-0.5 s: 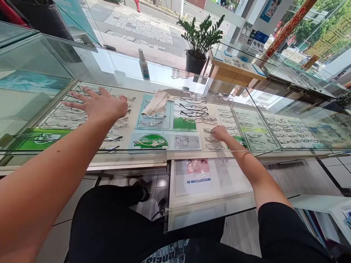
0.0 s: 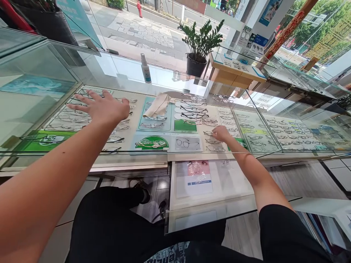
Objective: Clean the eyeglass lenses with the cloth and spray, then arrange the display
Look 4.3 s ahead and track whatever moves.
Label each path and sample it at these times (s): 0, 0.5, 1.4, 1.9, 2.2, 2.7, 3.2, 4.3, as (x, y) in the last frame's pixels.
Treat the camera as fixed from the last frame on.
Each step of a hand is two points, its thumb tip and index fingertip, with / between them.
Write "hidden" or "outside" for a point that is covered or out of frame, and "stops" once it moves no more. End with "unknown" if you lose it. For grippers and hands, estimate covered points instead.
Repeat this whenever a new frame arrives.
thin brown-framed eyeglasses: (212, 134) (210, 127) (211, 127) (210, 127) (210, 127) (210, 127) (210, 126) (210, 124)
right hand: (213, 133)/(212, 136) (208, 129)/(209, 127) (213, 125)/(211, 127) (211, 125)/(209, 123) (208, 127)/(208, 123) unknown

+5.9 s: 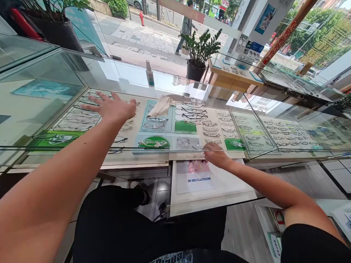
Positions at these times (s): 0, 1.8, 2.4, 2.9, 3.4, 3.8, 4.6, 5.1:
thin metal-framed eyeglasses: (202, 152) hidden (207, 118) (208, 117) (207, 117) (207, 117) (209, 115) (209, 115)

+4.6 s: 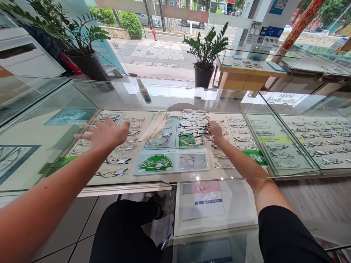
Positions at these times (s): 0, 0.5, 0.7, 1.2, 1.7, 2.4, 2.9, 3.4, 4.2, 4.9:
pinkish thin-rimmed eyeglasses: (195, 142) (195, 142) (195, 142) (197, 137) (176, 206) (193, 160) (193, 158) (193, 159) stops
left hand: (127, 117)/(105, 117) (134, 119)/(112, 115) (130, 128)/(117, 116) (124, 129)/(115, 118) (125, 129)/(114, 118) stops
right hand: (206, 131)/(205, 130) (186, 205)/(197, 208) (186, 187)/(202, 197) (201, 138)/(200, 140) (187, 206)/(192, 210) (199, 158)/(200, 160) (198, 164)/(195, 152) (201, 165)/(197, 154) unknown

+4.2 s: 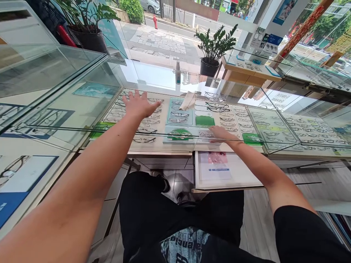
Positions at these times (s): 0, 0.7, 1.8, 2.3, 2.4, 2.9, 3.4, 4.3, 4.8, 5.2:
bunch of black-framed eyeglasses: (218, 108) (216, 108) (206, 175) (211, 147) (211, 145) (211, 120) (205, 119) (206, 115) (203, 116) (203, 117)

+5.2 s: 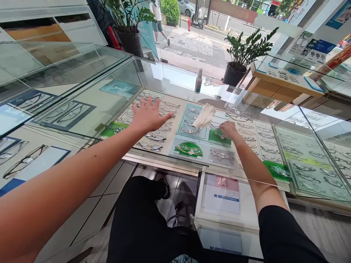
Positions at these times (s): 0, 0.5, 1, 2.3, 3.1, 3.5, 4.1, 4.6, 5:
dark wire-framed eyeglasses: (237, 115) (237, 115) (237, 115) (237, 115) (237, 115) (234, 111) (229, 163) (218, 182) (229, 130)
right hand: (221, 128)/(218, 130) (222, 126)/(220, 124) (220, 128)/(218, 129) (224, 139)/(221, 137) (235, 139)/(230, 142) (240, 115)/(238, 117) (239, 164)/(233, 167) (227, 182)/(223, 184) (232, 133)/(227, 132)

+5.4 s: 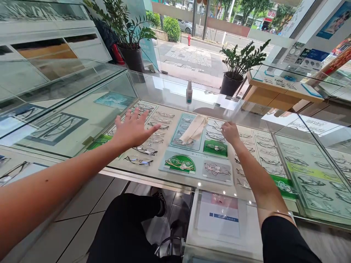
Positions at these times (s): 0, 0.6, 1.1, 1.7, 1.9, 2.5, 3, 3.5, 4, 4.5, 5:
white drawer with glass front: (233, 221) (233, 221) (233, 221) (233, 221) (233, 221) (233, 221) (233, 221) (233, 221) (233, 221) (241, 228) (238, 209)
right hand: (223, 129)/(220, 130) (217, 130)/(214, 132) (217, 129)/(215, 128) (215, 130)/(215, 127) (215, 130)/(215, 127) (217, 128)/(216, 131) (216, 129)/(216, 131) (206, 131)/(201, 132) (201, 191)/(200, 193) outside/(261, 251) (256, 210)/(261, 187)

